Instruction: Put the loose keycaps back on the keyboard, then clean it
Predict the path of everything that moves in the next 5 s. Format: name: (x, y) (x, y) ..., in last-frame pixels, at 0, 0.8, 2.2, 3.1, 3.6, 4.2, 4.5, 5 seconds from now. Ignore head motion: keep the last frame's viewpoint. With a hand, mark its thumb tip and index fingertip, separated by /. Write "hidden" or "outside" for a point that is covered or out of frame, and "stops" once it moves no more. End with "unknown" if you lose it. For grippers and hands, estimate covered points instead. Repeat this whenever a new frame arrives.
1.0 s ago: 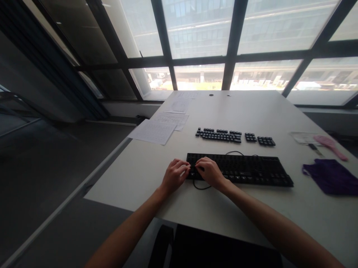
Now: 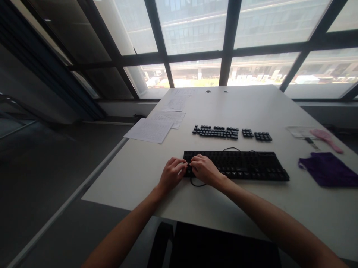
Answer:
black keycap: (190, 165) (189, 163) (192, 155) (192, 158) (192, 157) (192, 158) stops
left hand: (186, 167)/(189, 167) (187, 167)/(187, 169) (192, 155)/(192, 154) (191, 159)/(191, 156) (191, 159)/(189, 155) (193, 162)/(191, 155) (193, 163)/(192, 158) (194, 163)/(190, 160)
right hand: (193, 166)/(191, 170) (191, 164)/(189, 164) (194, 155)/(191, 154) (194, 160)/(192, 159) (194, 161)/(194, 156) (194, 161)/(192, 159) (195, 160)/(194, 157) (193, 162)/(192, 161)

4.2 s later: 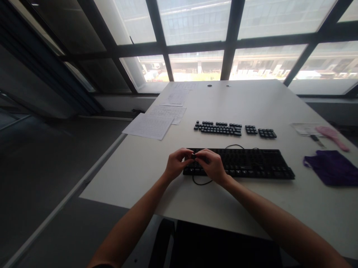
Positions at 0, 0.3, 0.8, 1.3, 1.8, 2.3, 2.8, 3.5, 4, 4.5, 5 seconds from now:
black keycap: (194, 156) (194, 156) (194, 158) (195, 161) (193, 162) (193, 166) stops
left hand: (195, 160)/(193, 153) (195, 161)/(194, 155) (196, 161)/(192, 158) (191, 157)/(193, 158) (191, 157)/(193, 158) (185, 151)/(188, 150) (185, 158)/(191, 161) (189, 158)/(193, 157) (189, 158)/(193, 158) (185, 155)/(190, 155) (188, 159)/(195, 161)
right hand: (196, 158)/(195, 156) (197, 158)/(196, 155) (195, 160)/(194, 159) (196, 161)/(195, 162) (193, 161)/(193, 167) (205, 153)/(202, 157) (208, 159)/(200, 159) (194, 162)/(194, 162) (194, 161)/(192, 162) (204, 150)/(201, 153) (214, 151)/(211, 154)

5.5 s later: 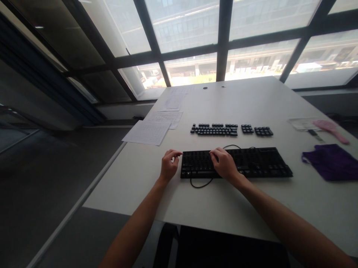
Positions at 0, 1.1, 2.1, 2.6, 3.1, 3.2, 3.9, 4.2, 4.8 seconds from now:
black keycap: (200, 134) (197, 133) (194, 155) (195, 164) (195, 166) stops
black keycap: (202, 134) (203, 133) (199, 155) (198, 164) stops
left hand: (177, 157)/(183, 155) (196, 134)/(199, 132) (194, 156)/(194, 155) (195, 166)/(196, 166) (195, 168)/(197, 169) (195, 169)/(197, 170) (184, 155)/(186, 158) stops
right hand: (212, 154)/(209, 156) (205, 134)/(203, 135) (200, 155)/(198, 157) (200, 165)/(198, 167) (199, 165)/(199, 171) stops

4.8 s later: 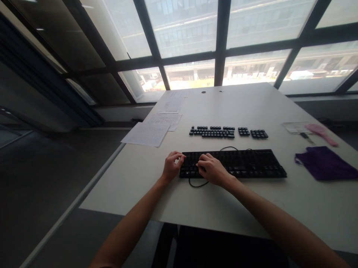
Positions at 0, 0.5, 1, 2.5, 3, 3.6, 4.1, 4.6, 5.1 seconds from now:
left hand: (184, 156)/(186, 159) (185, 157)/(186, 159) (183, 156)/(185, 159) (184, 157)/(186, 160) (184, 158)/(186, 160) (180, 155)/(183, 158) (177, 152)/(176, 160) (178, 147)/(171, 155) (197, 139)/(198, 139)
right hand: (199, 167)/(199, 170) (199, 166)/(199, 170) (197, 164)/(197, 169) (200, 164)/(197, 169) (199, 166)/(198, 170) (209, 157)/(205, 158) (214, 157)/(210, 157) (215, 156)/(210, 155) (216, 142)/(213, 140)

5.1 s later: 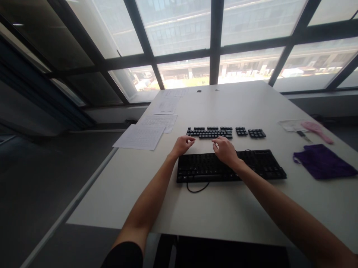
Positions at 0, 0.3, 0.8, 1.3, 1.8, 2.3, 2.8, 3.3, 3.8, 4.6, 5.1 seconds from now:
black keycap: (201, 137) (201, 137) (201, 137) (199, 140) (197, 160) (200, 168) (201, 169) stops
black keycap: (204, 137) (204, 137) (204, 137) (202, 140) (205, 160) (204, 167) (203, 168) (203, 169) (204, 171) stops
left hand: (194, 142)/(196, 141) (197, 137)/(198, 136) (199, 139)/(201, 135) (200, 142)/(202, 142) (197, 161)/(199, 159) (200, 169)/(201, 169) (200, 169)/(202, 171) (200, 169)/(202, 172) (201, 170)/(201, 173) (201, 142)/(204, 141) (206, 139)/(208, 141)
right hand: (214, 144)/(211, 142) (212, 141)/(210, 138) (208, 139)/(205, 137) (203, 142)/(202, 145) (206, 161)/(204, 161) (206, 168)/(203, 171) (205, 169)/(202, 172) (204, 169)/(203, 174) (205, 171)/(204, 175) (214, 143)/(211, 141) (210, 139)/(209, 142)

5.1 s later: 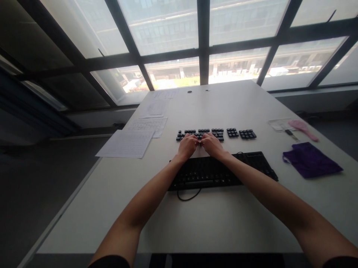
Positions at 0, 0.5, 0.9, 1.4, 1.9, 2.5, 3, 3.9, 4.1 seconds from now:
black keycap: (199, 142) (201, 165) (201, 174) (202, 173) (202, 173) (203, 176) (203, 176) hidden hidden
black keycap: (202, 142) (206, 164) (205, 173) (205, 174) (206, 172) (208, 176) (208, 176) hidden hidden
black keycap: hidden (205, 140) (205, 140) (205, 140) (205, 140) (205, 139) (207, 152) (211, 172) (211, 171)
black keycap: hidden (208, 140) (208, 140) (208, 140) (208, 140) (209, 139) (212, 151) (215, 172) (214, 171)
left hand: (198, 143)/(200, 144) (201, 166)/(202, 165) (201, 174)/(202, 174) (201, 175)/(203, 177) (201, 171)/(203, 173) (205, 142)/(206, 142) (207, 152)/(208, 152) (210, 174)/(212, 175) (210, 170)/(211, 172)
right hand: (202, 143)/(200, 146) (206, 164)/(205, 166) (206, 173)/(205, 175) (205, 175)/(206, 178) (207, 172)/(205, 174) (209, 141)/(208, 142) (212, 151)/(210, 153) (215, 173)/(214, 176) (213, 171)/(215, 174)

